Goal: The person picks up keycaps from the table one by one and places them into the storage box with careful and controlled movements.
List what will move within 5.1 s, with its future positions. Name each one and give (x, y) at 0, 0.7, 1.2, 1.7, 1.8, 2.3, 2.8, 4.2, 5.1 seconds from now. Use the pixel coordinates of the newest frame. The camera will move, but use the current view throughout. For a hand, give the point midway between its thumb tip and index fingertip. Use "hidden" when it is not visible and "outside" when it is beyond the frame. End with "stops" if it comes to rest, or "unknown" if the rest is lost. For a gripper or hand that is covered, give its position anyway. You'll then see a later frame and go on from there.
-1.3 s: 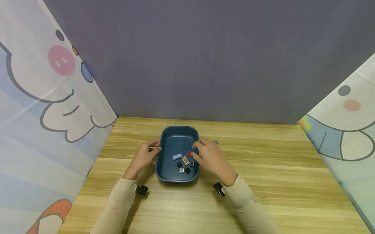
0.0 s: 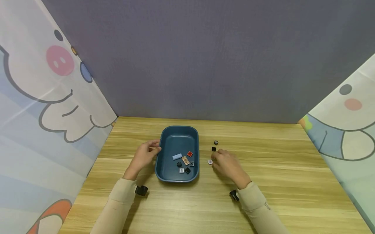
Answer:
white keycap: (210, 162) (211, 162) (208, 157) (196, 159) (194, 161) (192, 169) stops
black keycap: (214, 149) (214, 149) (214, 149) (214, 149) (214, 149) (214, 149) hidden (214, 149) (206, 141)
right hand: (213, 165) (212, 165) (211, 160) (198, 162) (195, 164) (194, 165) (206, 153) (216, 152) (209, 144)

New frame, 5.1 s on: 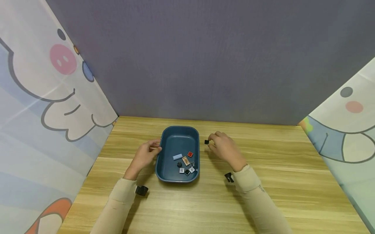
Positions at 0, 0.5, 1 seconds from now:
black keycap: (207, 142) (192, 139) (193, 149)
right hand: (209, 145) (193, 142) (190, 141)

